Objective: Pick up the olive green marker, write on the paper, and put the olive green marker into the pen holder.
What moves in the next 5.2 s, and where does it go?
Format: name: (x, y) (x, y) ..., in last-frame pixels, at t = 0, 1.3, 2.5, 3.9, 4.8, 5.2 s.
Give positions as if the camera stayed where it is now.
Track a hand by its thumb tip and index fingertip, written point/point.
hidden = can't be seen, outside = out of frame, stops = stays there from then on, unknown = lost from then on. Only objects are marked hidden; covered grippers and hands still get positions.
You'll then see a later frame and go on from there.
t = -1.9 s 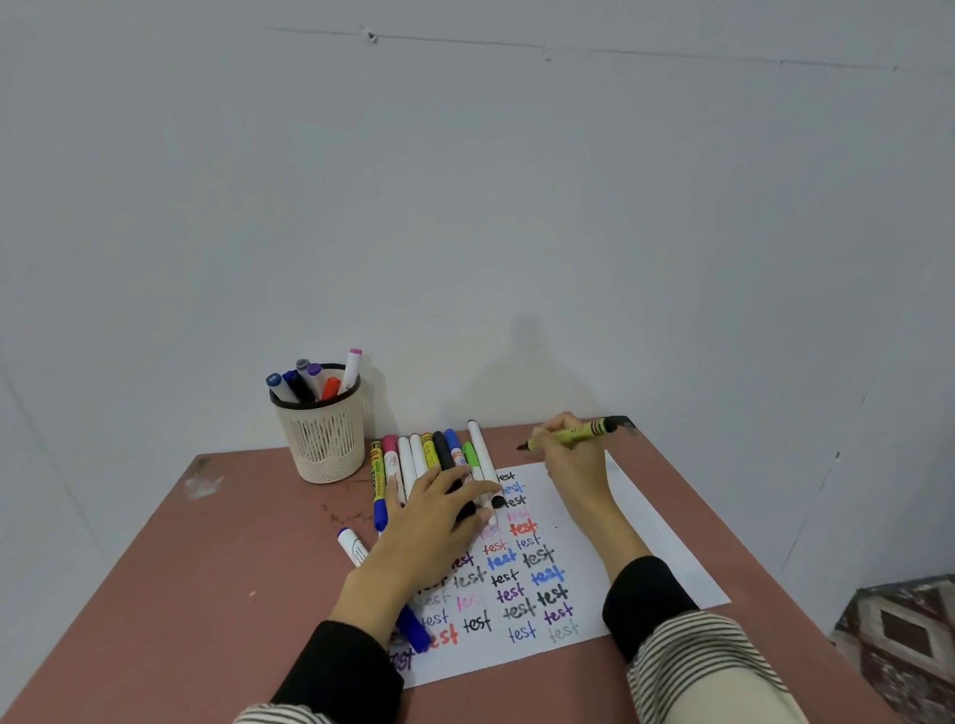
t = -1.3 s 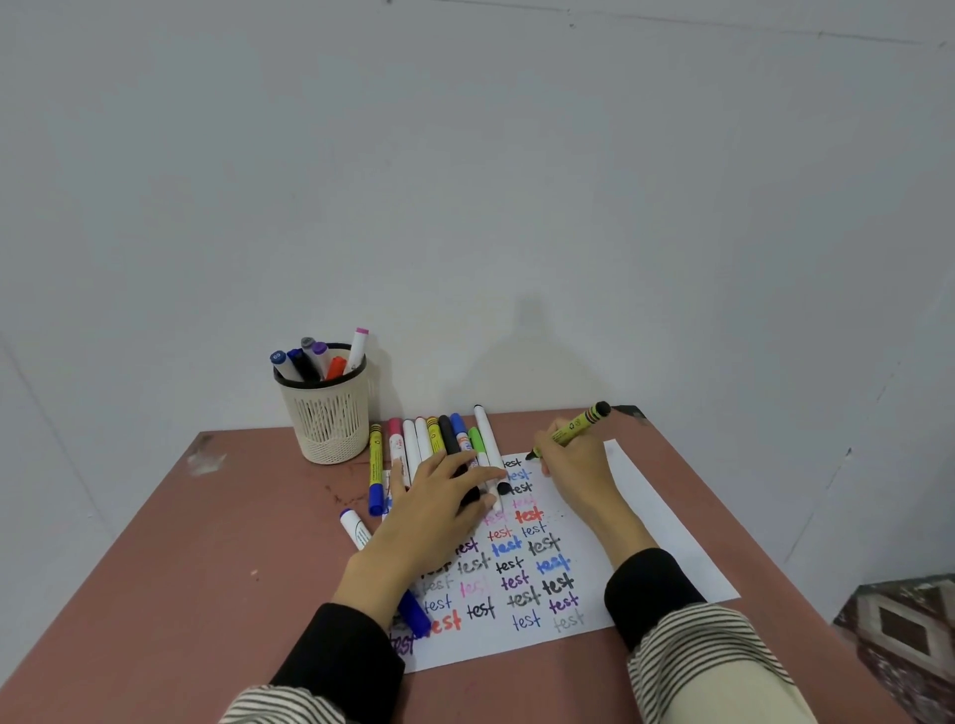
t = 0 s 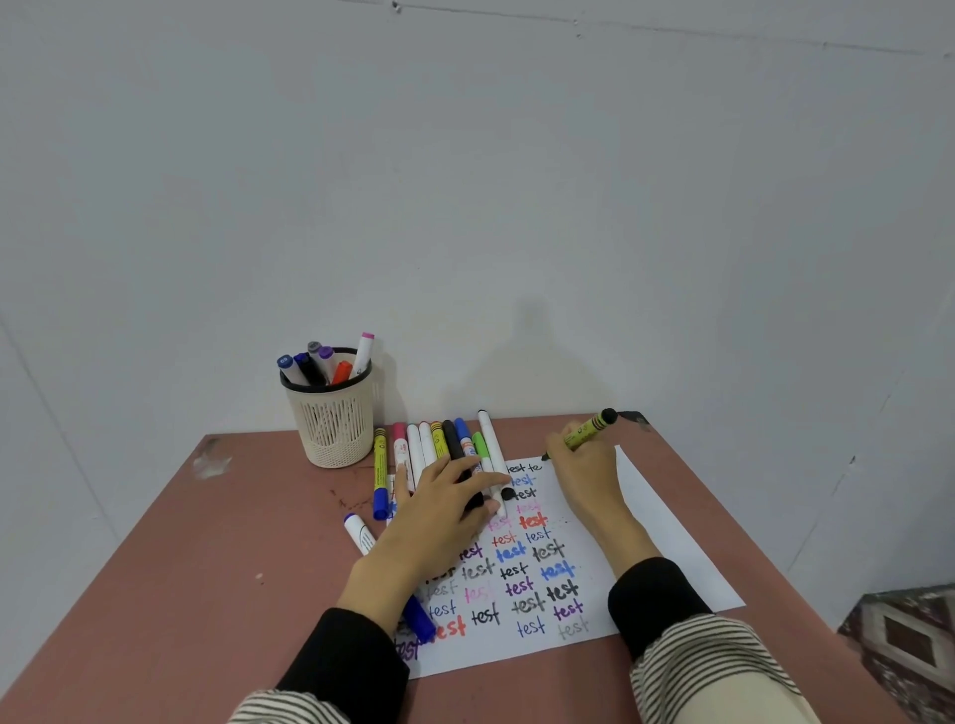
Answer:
olive green marker with black cap: (583, 433) (591, 432) (541, 432) (513, 430) hidden hidden
left hand: (495, 494)/(509, 467) (496, 494)/(510, 467) (455, 453)/(465, 439) (474, 424)/(479, 424) (312, 324)/(327, 301) (384, 399)/(393, 384)
right hand: (553, 444)/(567, 457) (561, 443)/(579, 457) (540, 415)/(536, 442) (521, 419)/(507, 430) (488, 470)/(482, 449) (491, 471)/(483, 449)

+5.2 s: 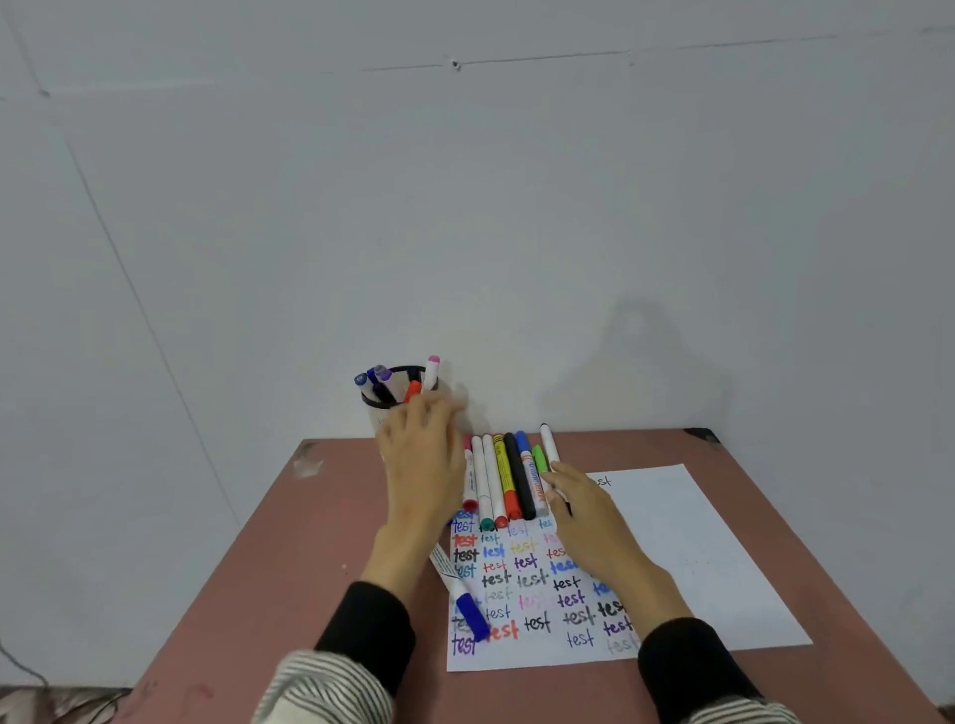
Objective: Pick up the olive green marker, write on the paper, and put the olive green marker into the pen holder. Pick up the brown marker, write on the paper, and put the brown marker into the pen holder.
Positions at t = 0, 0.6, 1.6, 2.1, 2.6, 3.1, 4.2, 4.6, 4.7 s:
white marker with dark brown ends: (551, 449) (541, 457) (581, 475) (585, 483) (583, 484) (579, 476) (643, 475) stops
left hand: (447, 417)/(456, 403) (481, 461)/(490, 451) (528, 481)/(539, 477) (561, 495)/(536, 516) (566, 499)/(538, 522) (560, 499)/(531, 510) (502, 465)/(495, 481) stops
right hand: (547, 486)/(541, 463) (544, 446)/(555, 448) (576, 451)/(593, 476) (581, 468)/(610, 480) (588, 471)/(617, 480) (571, 452)/(575, 475) (614, 473)/(633, 488) stops

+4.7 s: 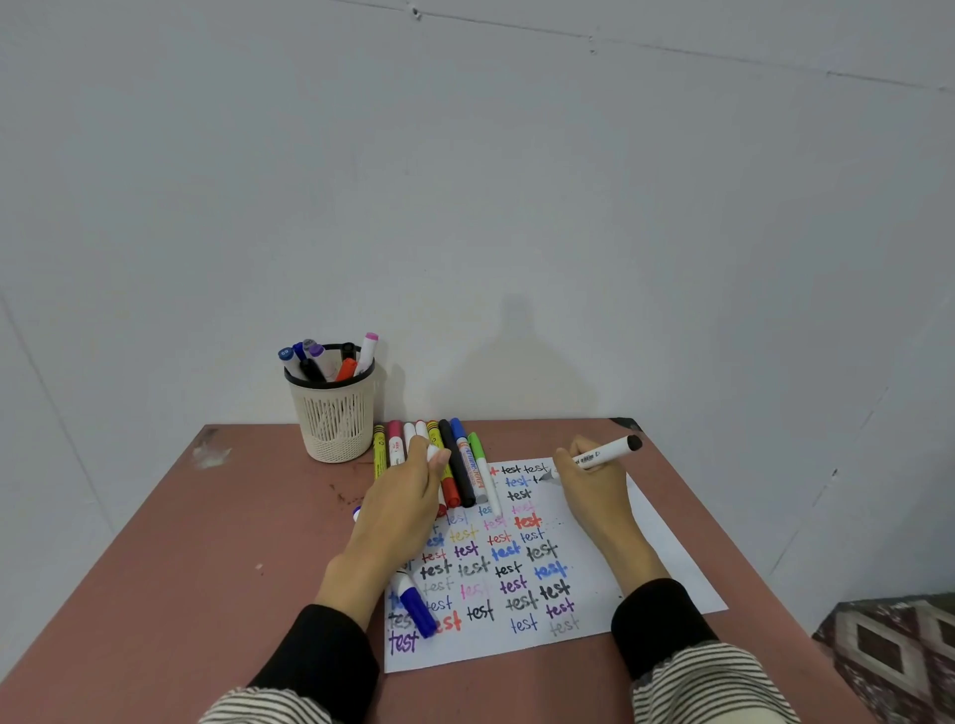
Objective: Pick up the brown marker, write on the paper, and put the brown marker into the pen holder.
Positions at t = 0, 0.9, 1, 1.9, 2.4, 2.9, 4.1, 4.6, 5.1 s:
white marker with dark brown ends: (598, 455) (601, 454) (601, 456) (573, 443) (559, 449) (537, 453) (519, 451) (472, 418) (429, 414)
left hand: (446, 449)/(437, 465) (448, 450)/(438, 468) (448, 450)/(438, 467) (448, 438)/(464, 442) (461, 443)/(467, 436) (476, 455)/(479, 449) (460, 459)/(465, 447) (417, 419)/(415, 402) (404, 397)/(397, 377)
right hand: (558, 456)/(575, 473) (564, 454)/(583, 469) (565, 451)/(581, 469) (559, 421)/(533, 429) (549, 424)/(553, 443) (536, 426)/(545, 449) (517, 430)/(524, 449) (557, 412)/(553, 429) (510, 479)/(515, 448)

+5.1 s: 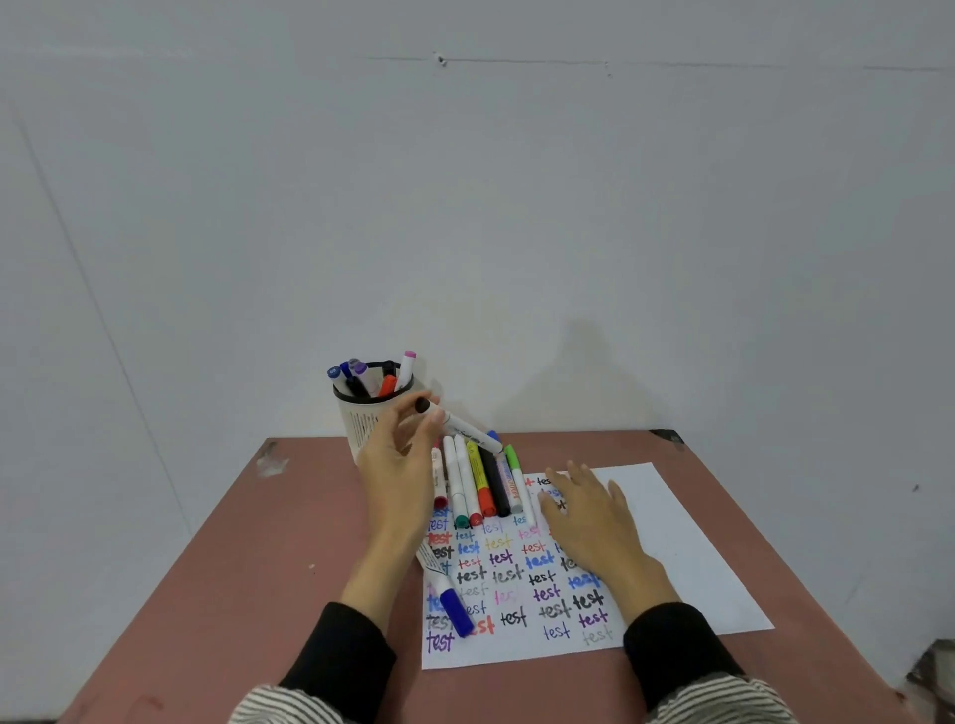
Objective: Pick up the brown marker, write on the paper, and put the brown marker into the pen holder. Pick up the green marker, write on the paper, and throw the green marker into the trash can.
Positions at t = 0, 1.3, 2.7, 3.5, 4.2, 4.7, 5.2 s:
white marker with dark brown ends: (460, 425) (388, 371) stops
white marker with bright green cap: (521, 484) (521, 484) (532, 474) (543, 469) (614, 470) (618, 475) (611, 477)
left hand: (437, 410)/(431, 392) (433, 458)/(438, 445) (518, 487)/(494, 503) (532, 494)/(498, 501) (491, 467)/(498, 457) (489, 468)/(491, 463) (490, 471)/(488, 463)
right hand: (544, 490)/(550, 460) (543, 488)/(549, 458) (535, 445)/(551, 483) (540, 438)/(559, 486) (580, 447)/(591, 485) (589, 472)/(608, 489) (572, 467)/(590, 498)

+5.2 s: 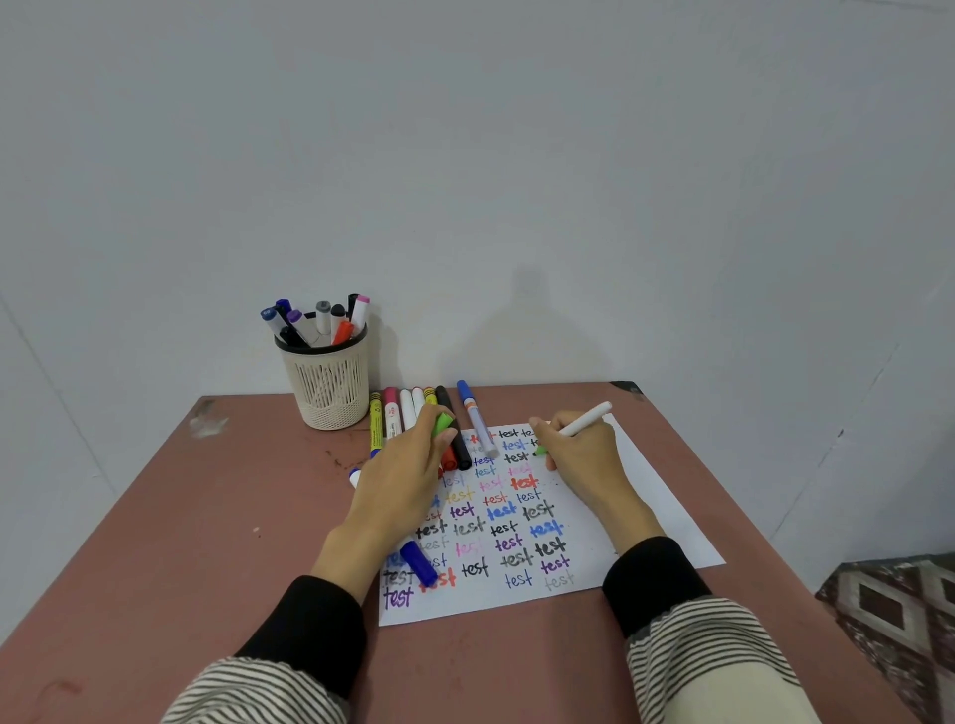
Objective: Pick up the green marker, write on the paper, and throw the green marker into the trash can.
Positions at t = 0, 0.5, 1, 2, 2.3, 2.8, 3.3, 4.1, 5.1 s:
white marker with bright green cap: (575, 427) (579, 424) (582, 423) (588, 417) (560, 393) (527, 393) (487, 398) (463, 433) (450, 433)
left hand: (452, 423)/(450, 416) (453, 424)/(450, 417) (452, 424)/(448, 417) (455, 418)/(459, 414) (445, 409)/(461, 393) (437, 407)/(441, 402) (443, 410)/(453, 402) (420, 416)/(425, 420) (418, 421)/(428, 414)
right hand: (536, 418)/(554, 449) (544, 420)/(561, 445) (553, 420)/(573, 440) (556, 399)/(566, 429) (527, 383)/(522, 390) (498, 385)/(499, 400) (475, 386)/(526, 359) (440, 427)/(444, 419) (439, 429)/(446, 439)

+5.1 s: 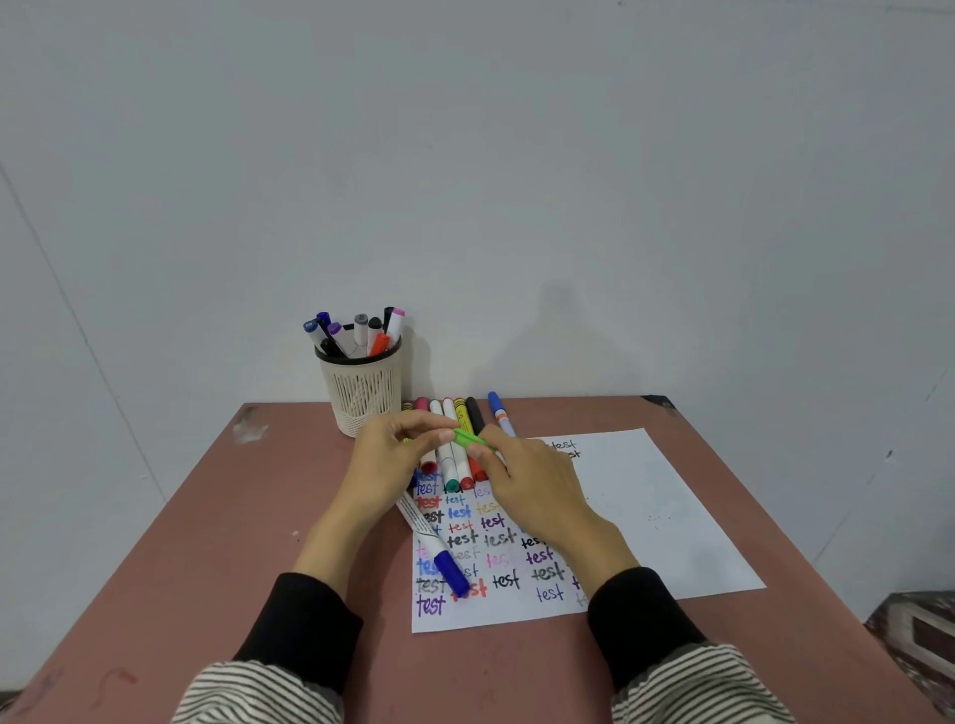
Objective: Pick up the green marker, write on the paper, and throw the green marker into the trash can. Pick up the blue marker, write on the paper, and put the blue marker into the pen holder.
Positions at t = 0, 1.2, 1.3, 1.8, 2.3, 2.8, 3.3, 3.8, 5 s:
white marker with bright green cap: (480, 445) outside outside hidden hidden hidden hidden hidden hidden
thick white marker with blue cap: (428, 539) (428, 539) (428, 539) (428, 539) (428, 539) (378, 483) (525, 434) (555, 439) (614, 424)
left hand: (450, 432)/(461, 425) (820, 553)/(760, 504) (820, 554)/(761, 503) (816, 546)/(766, 514) (543, 471)/(538, 465) (380, 491)/(357, 481) (525, 432)/(514, 412) (519, 451)/(524, 433) (494, 428)/(492, 434)
right hand: (471, 440)/(477, 451) outside outside outside/(936, 715) (687, 453)/(671, 434) (541, 476)/(553, 448) (606, 421)/(589, 426) (582, 401)/(594, 430) (560, 411)/(579, 442)

